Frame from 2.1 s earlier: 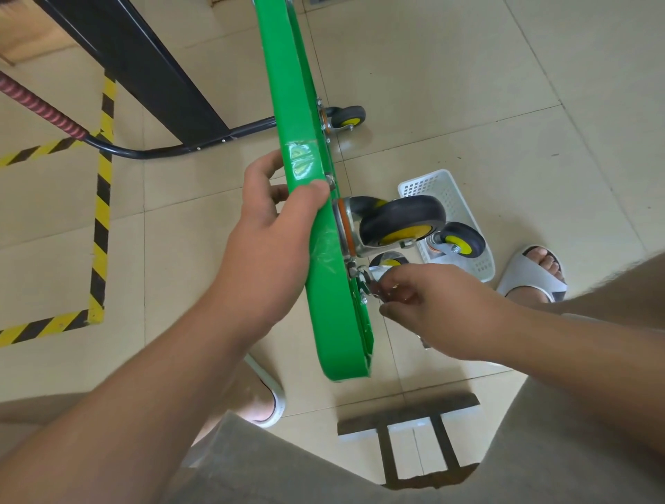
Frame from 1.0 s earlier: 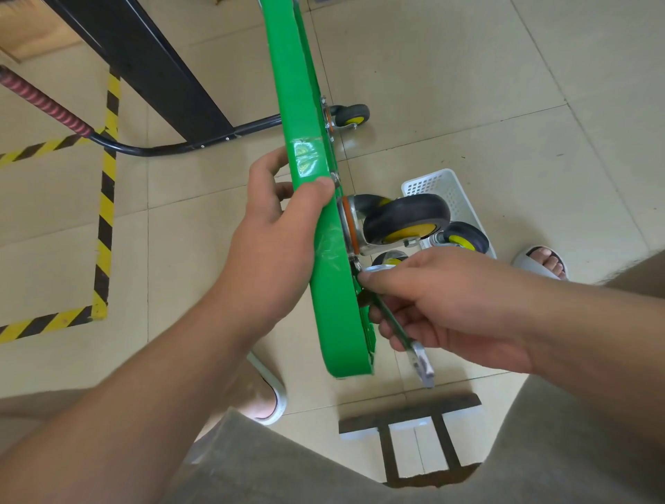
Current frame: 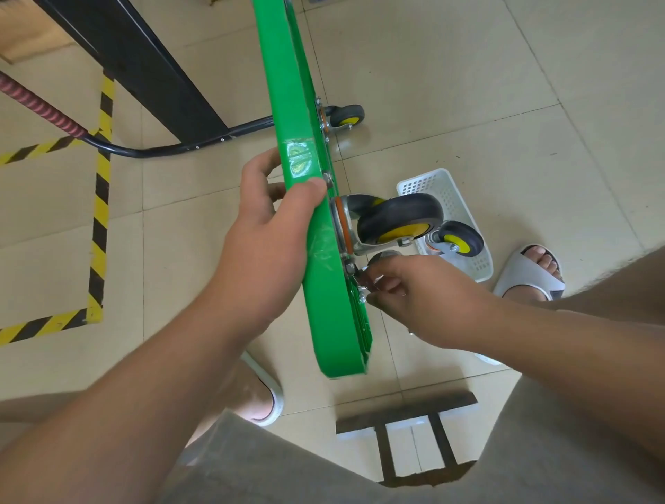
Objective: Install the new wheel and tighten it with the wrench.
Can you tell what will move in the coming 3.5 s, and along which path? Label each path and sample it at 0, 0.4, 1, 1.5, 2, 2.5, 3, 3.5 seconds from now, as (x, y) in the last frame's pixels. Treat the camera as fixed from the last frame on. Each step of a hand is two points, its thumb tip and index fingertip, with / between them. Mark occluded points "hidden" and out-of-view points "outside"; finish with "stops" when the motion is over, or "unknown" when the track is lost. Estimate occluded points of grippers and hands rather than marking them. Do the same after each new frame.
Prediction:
silver open-end wrench: (384, 302) (374, 306) (391, 331) (409, 315) (378, 297) (390, 342) (390, 346) (391, 313)
right hand: (370, 292)/(363, 280) (363, 294)/(351, 281) (357, 291)/(357, 313) (386, 301)/(380, 293) (366, 292)/(359, 280) (365, 298)/(362, 313) (364, 302)/(361, 321) (366, 297)/(364, 286)

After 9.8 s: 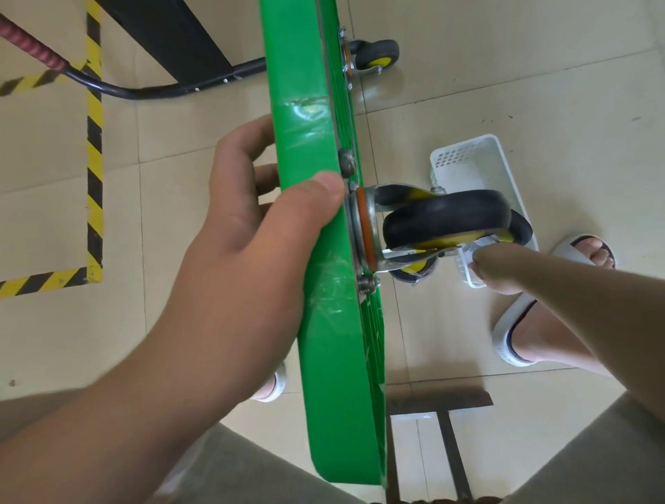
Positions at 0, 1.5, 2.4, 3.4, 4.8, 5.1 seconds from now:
small silver nut: hidden (403, 225) (369, 247) (369, 252) stops
left hand: (330, 189)/(314, 113) (342, 179)/(320, 121) (330, 174)/(316, 114) (332, 167)/(312, 115) (331, 176)/(318, 117) (329, 179)/(316, 117)
right hand: (485, 267)/(475, 266) (413, 281)/(397, 260) (372, 281)/(365, 283) (383, 305)/(369, 284) (370, 299)/(380, 295) (357, 298)/(387, 308)

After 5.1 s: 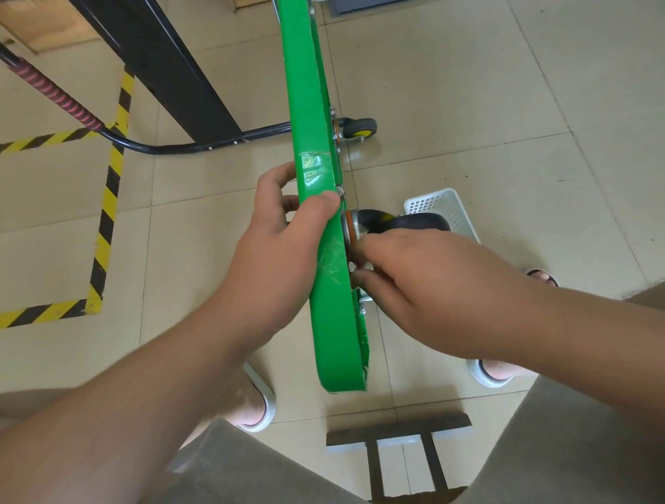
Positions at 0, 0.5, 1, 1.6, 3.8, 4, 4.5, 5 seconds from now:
right hand: (347, 272)/(366, 279) (354, 277)/(353, 259) (349, 274)/(366, 272) (356, 278)/(354, 268) (452, 304)/(455, 294) (450, 301)/(452, 285) (456, 300)/(449, 282) (466, 286)/(455, 281)

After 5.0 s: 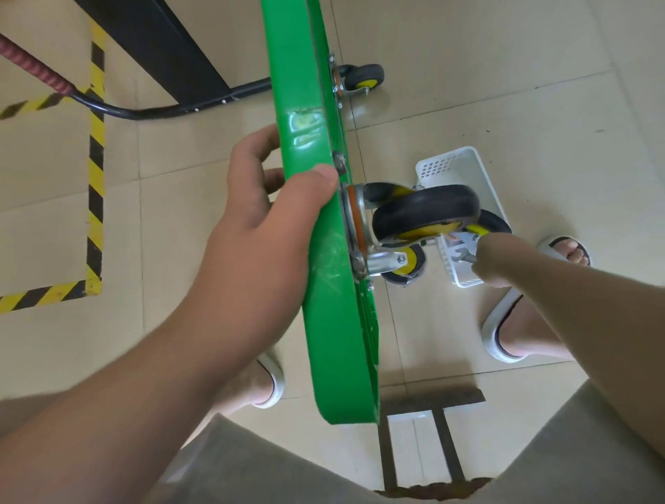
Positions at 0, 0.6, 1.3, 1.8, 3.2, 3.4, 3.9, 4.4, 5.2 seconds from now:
silver open-end wrench: (478, 262) (519, 300) (417, 334) (397, 326) (406, 373) (399, 372) (403, 400) (443, 424) (397, 390)
small silver nut: (359, 266) (359, 266) (359, 266) (359, 266) (362, 277) (363, 276) (362, 276) (363, 285) (360, 271)
left hand: (322, 169)/(322, 123) (328, 172)/(314, 129) stops
right hand: (486, 260)/(472, 255) (473, 284)/(485, 302) (396, 319)/(390, 311) (379, 311)/(366, 298) (376, 338)/(371, 340) (367, 325)/(367, 336) (372, 319)/(365, 350) (380, 346)/(386, 384) (365, 321)/(346, 340)

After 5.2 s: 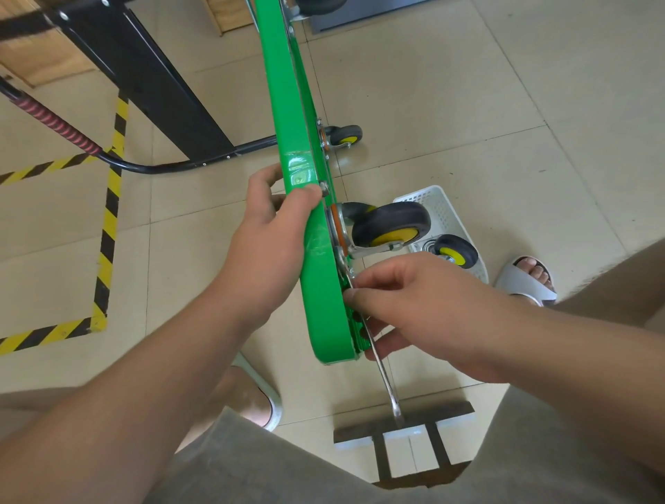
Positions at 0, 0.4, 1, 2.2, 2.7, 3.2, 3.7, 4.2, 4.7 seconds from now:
silver open-end wrench: (373, 345) (381, 287) (393, 355) (383, 322) (385, 350) (377, 344) (374, 304) (388, 347) (374, 350)
small silver nut: (343, 263) (340, 249) (341, 256) stops
right hand: (347, 294)/(334, 311) (339, 262)/(326, 274) (370, 320)/(366, 317) (349, 282)/(339, 295) (366, 325)/(361, 315) (348, 296)/(337, 308) (340, 269)/(331, 276) (363, 323)/(360, 311) (350, 301)/(338, 311)

